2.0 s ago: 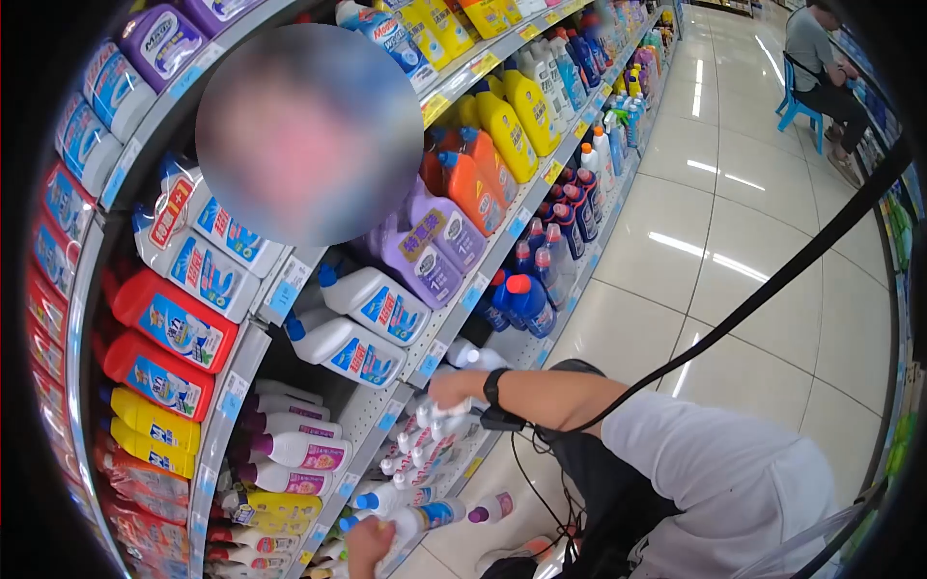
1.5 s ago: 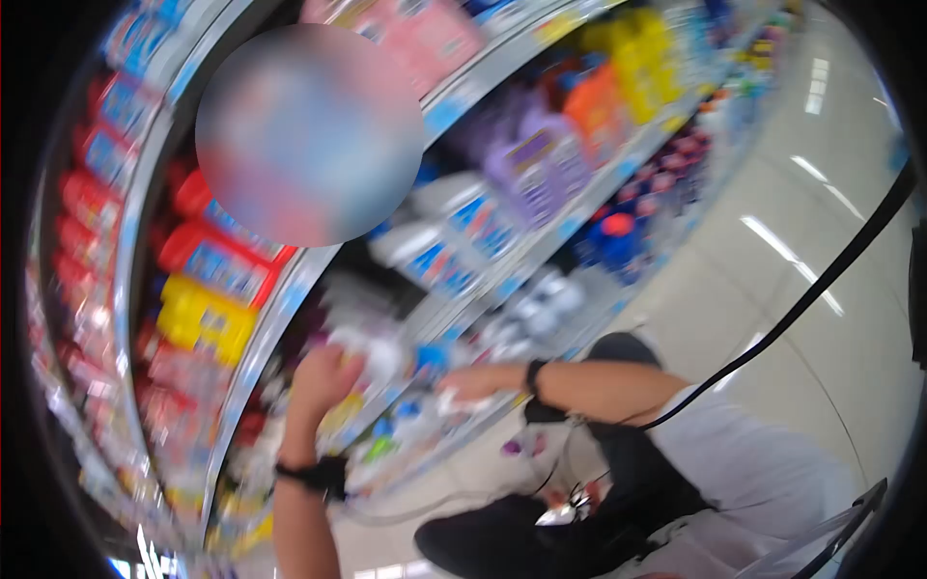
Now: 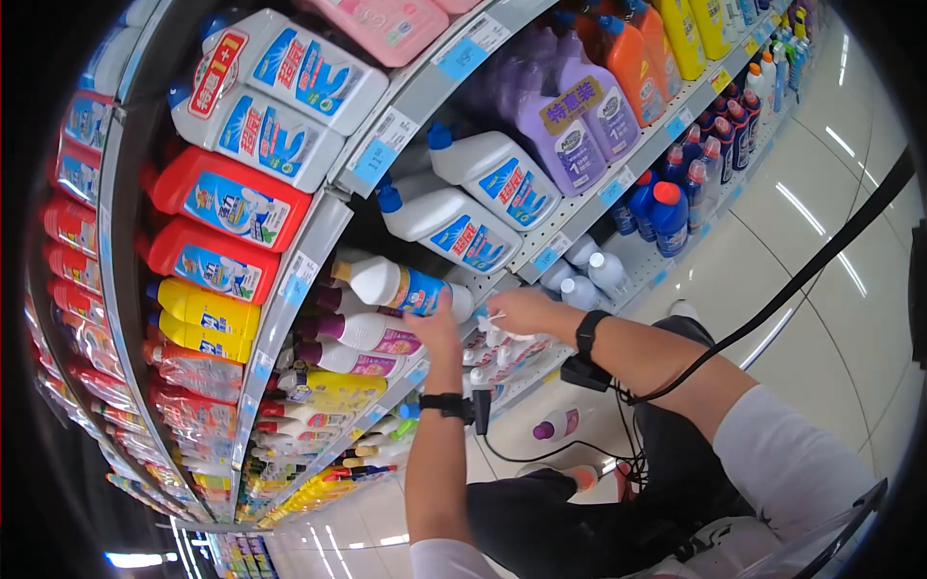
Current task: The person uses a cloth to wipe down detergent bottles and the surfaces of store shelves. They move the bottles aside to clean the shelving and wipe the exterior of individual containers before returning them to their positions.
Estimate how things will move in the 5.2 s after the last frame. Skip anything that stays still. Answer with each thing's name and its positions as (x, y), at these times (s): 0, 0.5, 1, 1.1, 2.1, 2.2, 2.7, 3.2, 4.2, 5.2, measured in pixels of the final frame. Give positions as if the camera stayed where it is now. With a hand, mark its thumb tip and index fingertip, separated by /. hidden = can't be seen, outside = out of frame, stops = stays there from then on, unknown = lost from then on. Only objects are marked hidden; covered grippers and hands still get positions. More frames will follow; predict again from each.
white cloth: (491, 324) (540, 294) (556, 282) (558, 282) (561, 304) (563, 301) (559, 306) (480, 362) (458, 334) (554, 275)
white bottle with blue label: (406, 288) (398, 263) (393, 250) (396, 252) (383, 252) stops
white bottle with purple cap and pink label: (558, 424) (558, 424) (558, 424) (558, 424) (560, 422) (560, 422) (540, 417) (410, 322) (419, 282) (412, 282)
left hand: (441, 287)/(412, 288) (440, 265)/(415, 268) (440, 268)/(422, 269) (446, 281)/(432, 281) (544, 426)/(536, 426) (548, 423)/(535, 424) (520, 420)/(504, 417) (373, 315)/(353, 309) (381, 255)/(364, 255) (448, 374)/(415, 357)
right hand: (497, 323)/(494, 317) (539, 293)/(541, 287) (553, 278)/(556, 271) (552, 278)/(556, 272) (556, 301)/(559, 293) (559, 300)/(562, 291) (553, 307)/(556, 299) (473, 356)/(471, 344) (454, 331)/(454, 323) (557, 277)/(556, 263)

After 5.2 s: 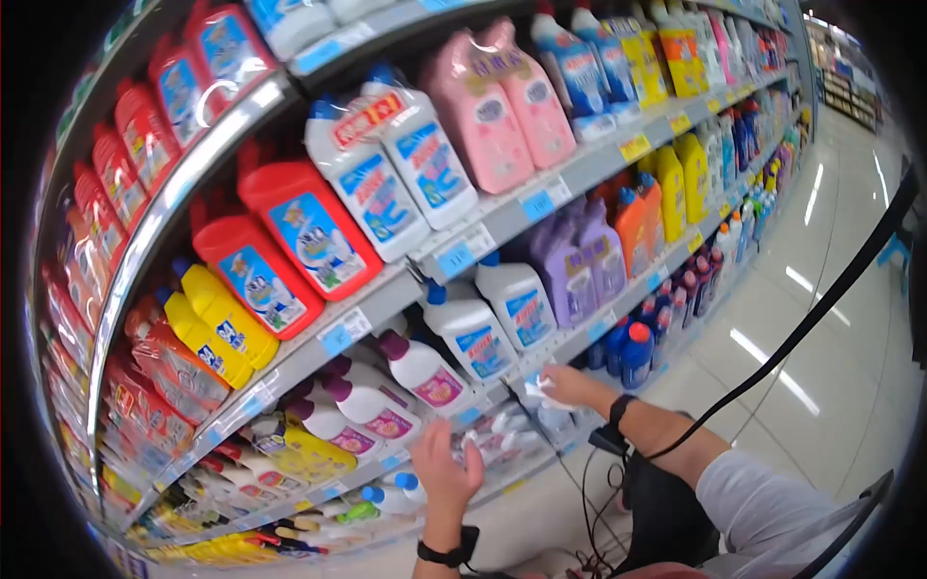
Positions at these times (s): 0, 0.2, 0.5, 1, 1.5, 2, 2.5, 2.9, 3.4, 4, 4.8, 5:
white cloth: (542, 389) (539, 393) (535, 390) (539, 395) (541, 395) (492, 225) (452, 219) (444, 221) (538, 169) (595, 134) (531, 174) (531, 175)
left hand: (464, 445)/(444, 424) (445, 453)/(426, 430) (387, 471)/(359, 454) (368, 524)/(339, 512) (361, 485)/(328, 464) (330, 410)/(298, 390) (352, 409)/(320, 389) (366, 359)/(332, 322) (354, 340)/(329, 307) (348, 339)/(328, 306) (346, 345)/(323, 310) (333, 362)/(313, 322)
right hand: (544, 391)/(544, 380) (536, 391)/(537, 382) (534, 389)/(538, 381) (530, 390)/(537, 378) (532, 393)/(540, 383) (494, 226)/(493, 212) (464, 232)/(473, 223) (449, 242)/(458, 237) (549, 183)/(548, 180) (594, 155)/(596, 148) (533, 188)/(536, 180) (533, 187)/(535, 179)

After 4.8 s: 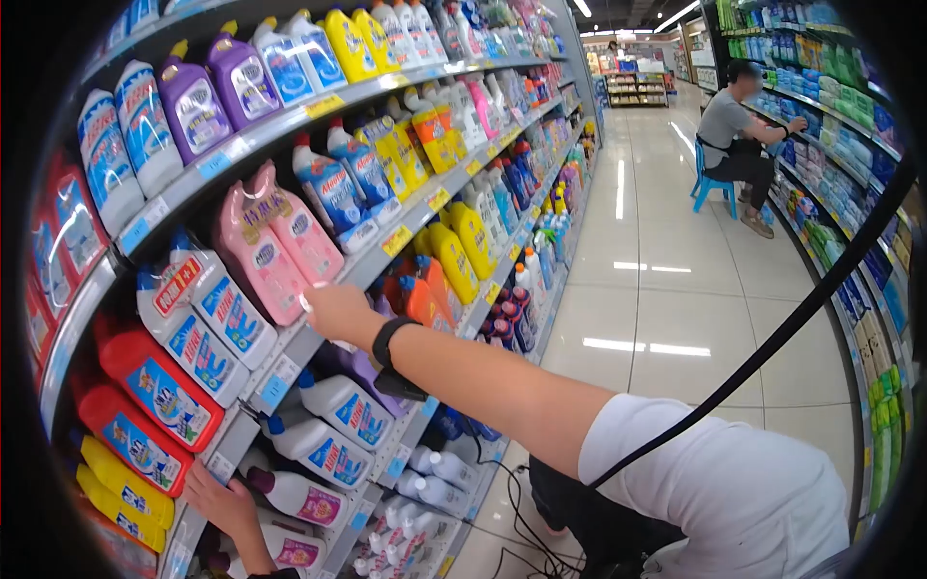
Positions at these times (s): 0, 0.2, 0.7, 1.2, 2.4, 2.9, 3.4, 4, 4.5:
white cloth: (309, 300) (309, 300) (259, 341) (190, 451) (212, 423) (209, 436) (236, 490) (238, 480) (238, 465)
left hand: (223, 487)/(193, 461) (219, 504)/(190, 472) (204, 544)/(172, 521) (201, 531)/(172, 512) (194, 535)/(168, 514) stops
right hand: (313, 311)/(314, 303) (313, 310)/(313, 303) (274, 354)/(270, 343) (210, 474)/(209, 467) (232, 435)/(231, 425) (226, 450)/(219, 433) (212, 477)/(208, 465) (215, 469)/(211, 458) (213, 458)/(212, 445)

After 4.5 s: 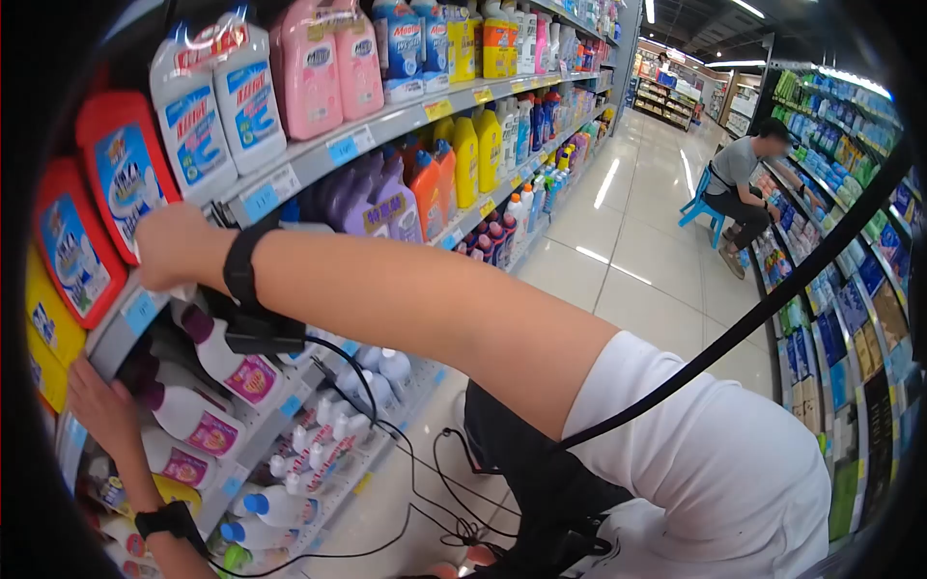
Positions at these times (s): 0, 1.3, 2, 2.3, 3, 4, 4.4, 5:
white cloth: (180, 292) (150, 331) (154, 333) (142, 318) (116, 281) (430, 334) (427, 325) (419, 328)
left hand: (97, 385)/(77, 353) (99, 382)/(75, 353) (102, 383)/(77, 357) (104, 380)/(78, 356) (99, 389)/(76, 353) (100, 391)/(74, 356) (99, 393)/(73, 355) (324, 436)/(312, 422)
right hand: (152, 275)/(156, 260) (125, 312)/(126, 298) (124, 310)/(123, 296) (127, 307)/(126, 291) (139, 300)/(138, 290) (428, 323)/(417, 331) (425, 314)/(417, 323) (414, 322)/(411, 325)

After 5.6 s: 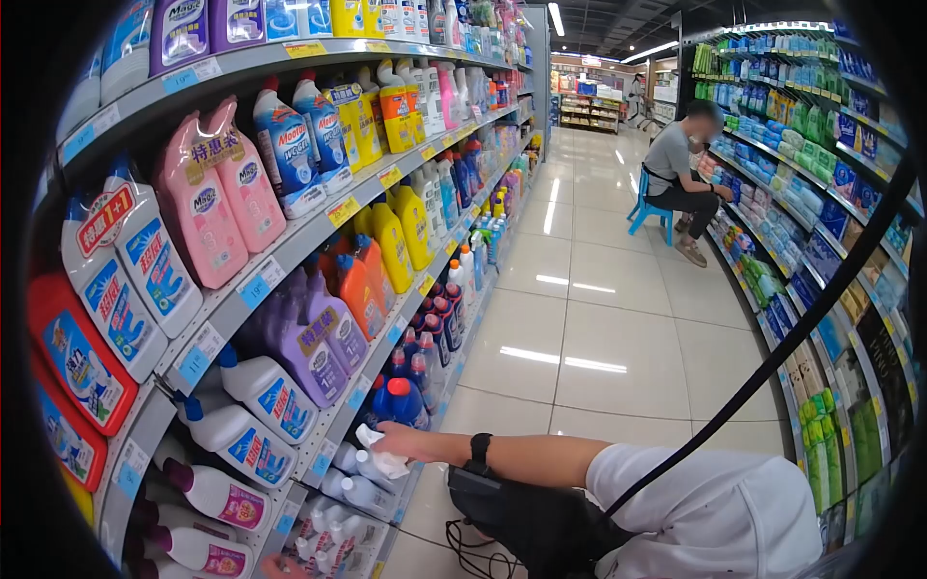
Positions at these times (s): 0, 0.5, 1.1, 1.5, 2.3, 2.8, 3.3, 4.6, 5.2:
white cloth: (381, 452) (386, 455) (399, 448) (396, 447) (391, 445) (393, 446) (394, 445) stops
left hand: (290, 560)/(279, 558) (285, 560)/(280, 562) (283, 558)/(256, 546) (292, 550)/(263, 534) stops
right hand: (373, 446)/(372, 440) (378, 454)/(372, 450) (390, 444)/(386, 444) stops

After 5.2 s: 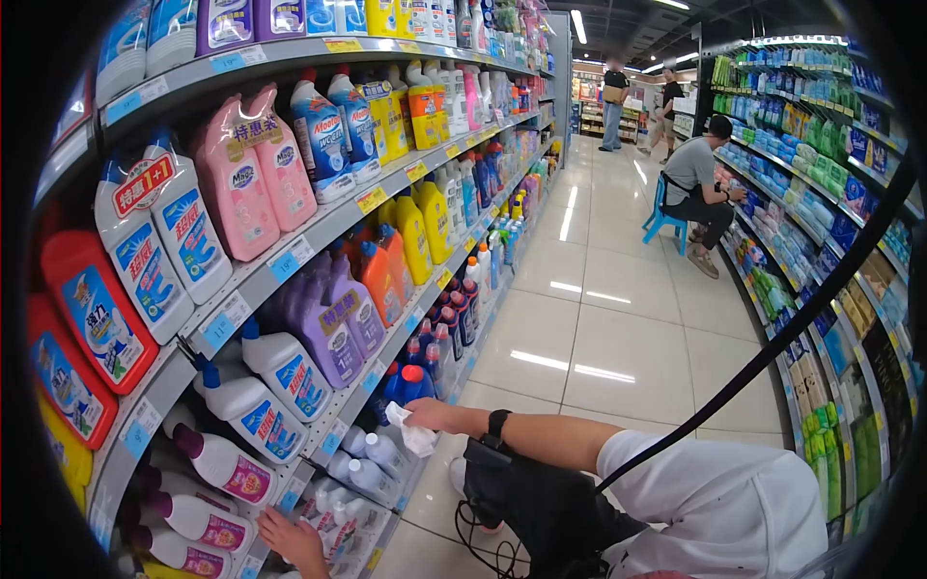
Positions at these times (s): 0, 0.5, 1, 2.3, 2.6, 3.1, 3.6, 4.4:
white cloth: (411, 428) (339, 432) (318, 451) (337, 428) (337, 427) (331, 437) (340, 422) (342, 421)
left hand: (298, 527)/(264, 509) (297, 525)/(266, 507) (294, 516)/(266, 501) stops
right hand: (403, 424)/(399, 421) (335, 424)/(327, 415) (315, 443)/(313, 437) (335, 427)/(331, 411) (336, 429)/(332, 412) (331, 436)/(326, 421) (336, 415)/(333, 404) (335, 412)/(334, 406)

